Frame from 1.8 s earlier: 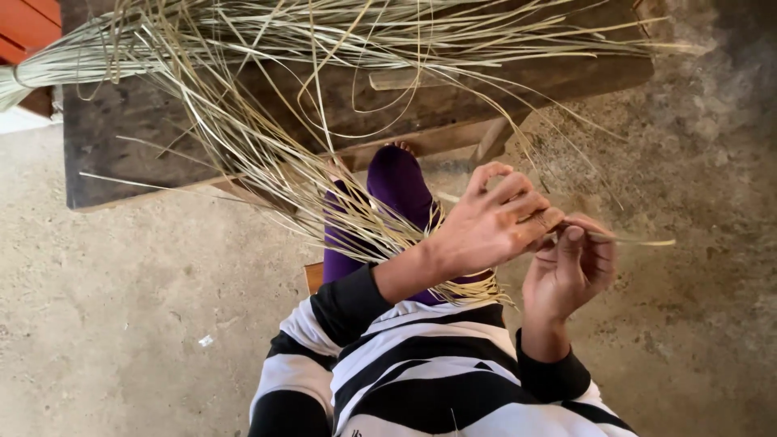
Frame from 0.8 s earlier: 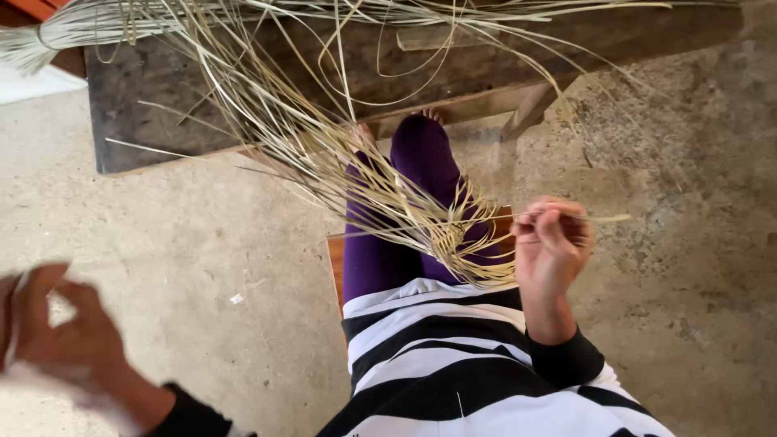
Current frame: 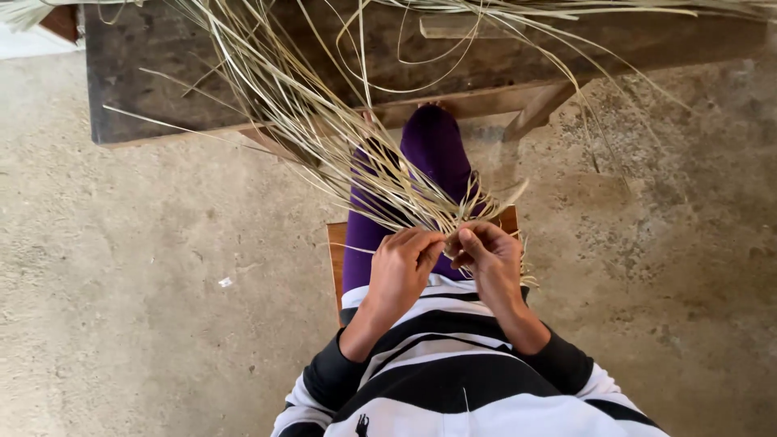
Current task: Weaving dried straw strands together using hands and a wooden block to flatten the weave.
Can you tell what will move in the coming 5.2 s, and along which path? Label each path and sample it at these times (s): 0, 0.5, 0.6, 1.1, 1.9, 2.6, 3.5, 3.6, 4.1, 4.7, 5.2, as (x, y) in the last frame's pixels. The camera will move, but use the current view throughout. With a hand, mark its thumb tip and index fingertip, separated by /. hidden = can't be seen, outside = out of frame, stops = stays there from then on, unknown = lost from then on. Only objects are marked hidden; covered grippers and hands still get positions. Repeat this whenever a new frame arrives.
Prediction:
partly woven straw piece with long loose ends: (419, 204) (435, 216) (436, 216) (440, 219) (437, 217) (436, 211) (426, 201) (428, 204) (431, 208) (428, 214) (426, 222)
single dried straw strand: (443, 240) (439, 254) (439, 256) (449, 252) (438, 259) (371, 248) (371, 238) (366, 240) (357, 251) (356, 280) (523, 190)
left hand: (444, 245)/(446, 242) (439, 262)/(433, 265) (440, 263)/(436, 266) (439, 261)/(438, 266) (437, 266)/(440, 266) (326, 263)/(326, 258) (439, 245)/(431, 229) (439, 236)/(435, 230) (440, 238)/(431, 248) (436, 241)/(431, 245) (426, 250)/(423, 259)
right hand: (460, 231)/(458, 233) (440, 263)/(441, 252) (439, 262)/(445, 256) (543, 196)/(548, 203) (450, 254)/(450, 255) (461, 232)/(462, 237) (448, 229)/(456, 229) (448, 231)/(456, 229) (451, 233)/(453, 230) (452, 235)/(452, 232) (578, 162)/(579, 157)

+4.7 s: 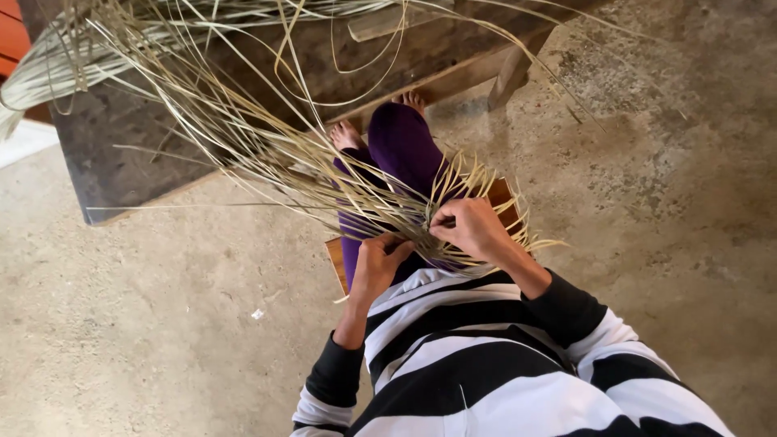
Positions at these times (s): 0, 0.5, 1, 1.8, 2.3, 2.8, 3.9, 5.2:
partly woven straw piece with long loose ends: (403, 215) (406, 222) (400, 225) (393, 228) (393, 226) (399, 215) (403, 215) (394, 213)
single dried straw strand: (347, 296) (495, 167) hidden hidden hidden hidden hidden hidden
right hand: (432, 230)/(431, 228) (546, 123)/(546, 118) (438, 241)/(437, 240) (417, 264)/(414, 267) (418, 278)/(418, 279) (435, 247)/(433, 241) (440, 242)/(439, 241) (415, 240)/(420, 246)

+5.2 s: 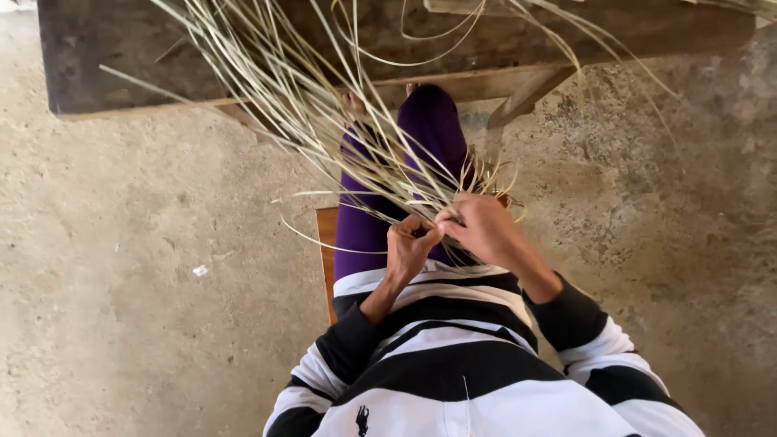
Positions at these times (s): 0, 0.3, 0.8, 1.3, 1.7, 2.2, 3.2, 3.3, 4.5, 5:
partly woven straw piece with long loose ends: (425, 194) (422, 193) (430, 202) (435, 199) (432, 197) (434, 195) (446, 193) (441, 193) (447, 197) (435, 199)
left hand: (440, 228)/(434, 240) (439, 231)/(432, 242) (443, 230)/(441, 231) (447, 227)/(447, 231) (444, 226)/(443, 232) (450, 232)/(450, 233) (453, 230)/(448, 229) stops
right hand: (443, 225)/(445, 232) (432, 232)/(440, 229) (455, 254)/(446, 249) (456, 250)/(459, 241) (457, 244)/(460, 245) (455, 234)/(458, 235) (449, 230)/(452, 228) (439, 226)/(439, 220) (472, 250)/(477, 236) (464, 251)/(469, 244)

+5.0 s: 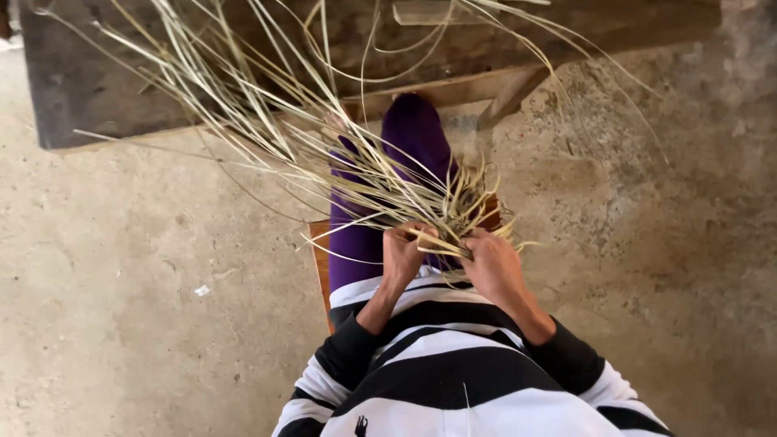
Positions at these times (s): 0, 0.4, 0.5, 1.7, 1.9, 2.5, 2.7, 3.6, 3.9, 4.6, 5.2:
left hand: (438, 234)/(436, 233) (439, 234)/(438, 234) (439, 236)/(437, 236) (447, 245)/(437, 241) (445, 232)/(439, 239) (448, 239)/(446, 243) (447, 238)/(446, 237) (447, 235)/(447, 235) (453, 232)/(446, 243) (446, 238)/(440, 253) (451, 241)/(448, 247)
right hand: (455, 255)/(460, 248) (450, 262)/(464, 254) (450, 261)/(461, 253) (432, 241)/(445, 249) (437, 242)/(447, 237) (438, 231)/(444, 230) (448, 250)/(457, 247) (456, 262)/(464, 264) (457, 255)/(467, 254) (433, 225)/(444, 240) (443, 238)/(454, 232)

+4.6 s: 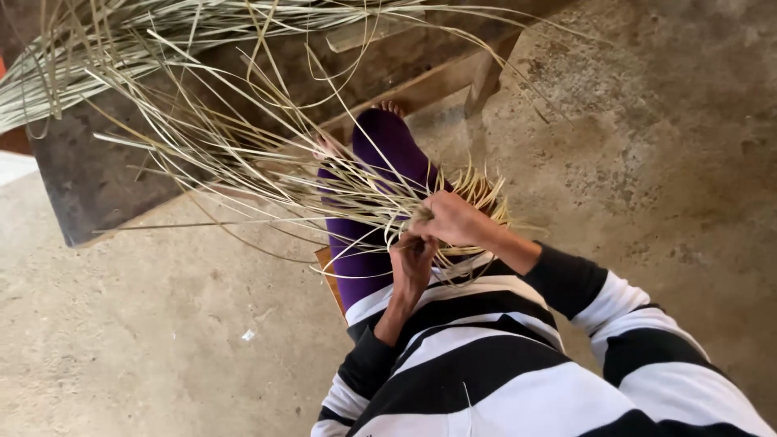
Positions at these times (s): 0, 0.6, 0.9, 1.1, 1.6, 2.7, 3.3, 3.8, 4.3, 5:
partly woven straw piece with long loose ends: (403, 204) (409, 210) (416, 217) (415, 212) (410, 204) (395, 200) (398, 200) (399, 209) (408, 212) (413, 215)
left hand: (431, 237)/(430, 252) (434, 238)/(434, 245) (442, 239)/(442, 245) (433, 234)/(433, 239) (422, 223)/(427, 228) (426, 223)/(423, 230) (422, 220)/(423, 224) (425, 226)/(424, 226) (430, 227)/(425, 224) (410, 239)/(420, 234)
right hand: (407, 229)/(422, 240) (422, 238)/(434, 229) (460, 264)/(455, 250) (452, 266)/(452, 252) (454, 233)/(456, 234) (424, 216)/(435, 213) (451, 214)/(450, 202) (438, 305)/(430, 294) (444, 283)/(432, 274) (454, 248)/(448, 242)

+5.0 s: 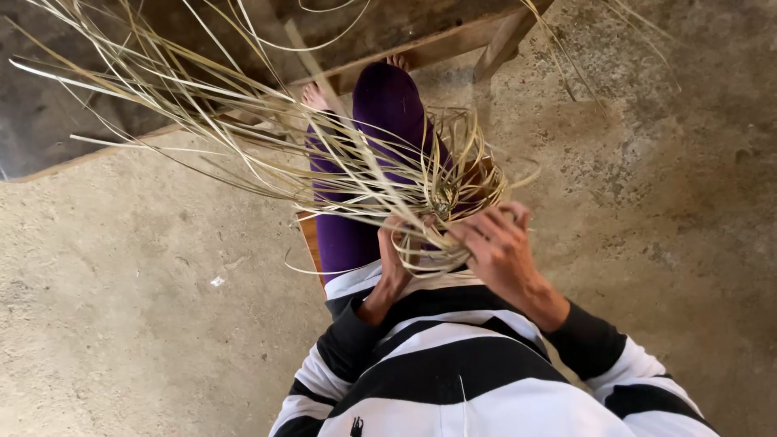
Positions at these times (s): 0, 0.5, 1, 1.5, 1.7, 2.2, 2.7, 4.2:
left hand: (408, 219)/(418, 214) (435, 216)/(430, 216) (435, 215)/(433, 214) (438, 213)/(436, 216) (438, 209)/(437, 215) (443, 208)/(436, 208) (435, 207)/(429, 204) (421, 227)/(429, 205)
right hand: (456, 239)/(452, 232) (447, 246)/(439, 241) (447, 239)/(446, 236) (450, 238)/(449, 234) (441, 237)/(441, 233) (439, 239)/(441, 230) (505, 329)/(575, 319) (471, 202)/(463, 204)

